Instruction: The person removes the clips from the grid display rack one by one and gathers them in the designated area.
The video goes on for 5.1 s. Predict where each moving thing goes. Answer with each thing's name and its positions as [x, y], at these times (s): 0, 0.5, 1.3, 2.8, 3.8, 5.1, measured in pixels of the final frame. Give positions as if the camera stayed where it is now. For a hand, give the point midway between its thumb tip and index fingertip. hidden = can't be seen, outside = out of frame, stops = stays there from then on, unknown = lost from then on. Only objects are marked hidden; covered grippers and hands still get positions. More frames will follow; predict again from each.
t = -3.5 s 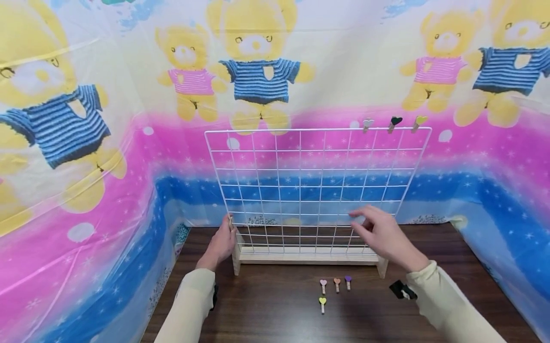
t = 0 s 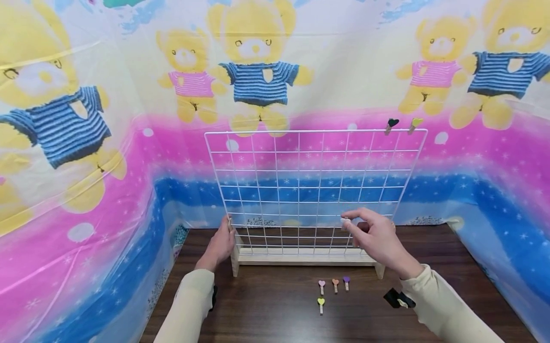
white heart clip: [345, 224] [340, 242] [338, 258] [339, 299] [336, 306] [337, 306]
right hand: [333, 217] [328, 236] [326, 251] [328, 289] [327, 298] [346, 225]

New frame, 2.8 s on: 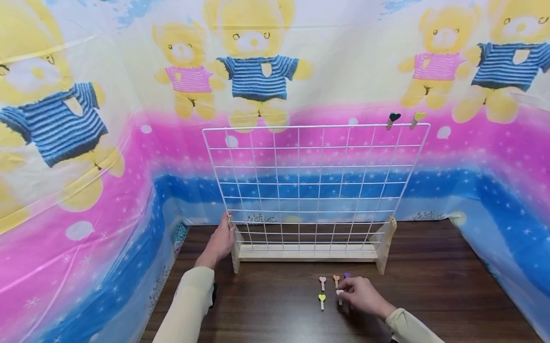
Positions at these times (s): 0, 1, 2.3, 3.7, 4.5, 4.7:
right hand: [329, 286] [327, 294] [347, 222] [377, 117] [379, 113] [375, 129]

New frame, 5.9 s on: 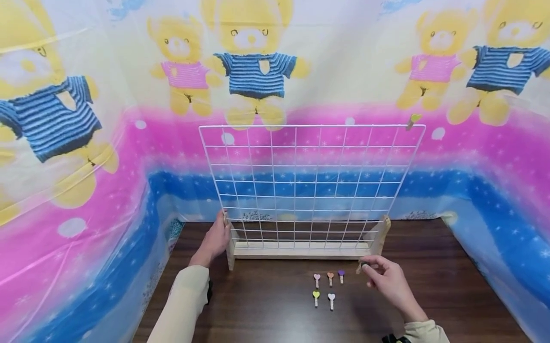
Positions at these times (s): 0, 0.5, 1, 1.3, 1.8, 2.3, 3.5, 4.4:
dark green heart clip: [362, 266] [351, 294] [347, 298] stops
right hand: [352, 258] [341, 283] [337, 288] [334, 287] [333, 286] [336, 280] [378, 197] [408, 119]

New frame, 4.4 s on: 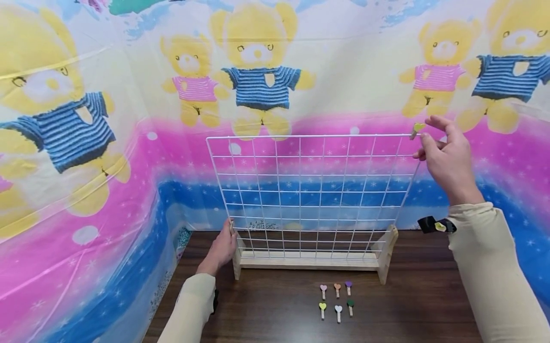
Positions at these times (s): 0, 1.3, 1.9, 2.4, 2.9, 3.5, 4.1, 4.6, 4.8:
yellow heart clip: [418, 130] [422, 128] [397, 184] [380, 213] [368, 241] [366, 270] [368, 287] [363, 290] [362, 290]
right hand: [412, 127] [405, 126] [383, 180] [367, 208] [355, 235] [354, 261] [356, 279] [353, 283] [353, 282]

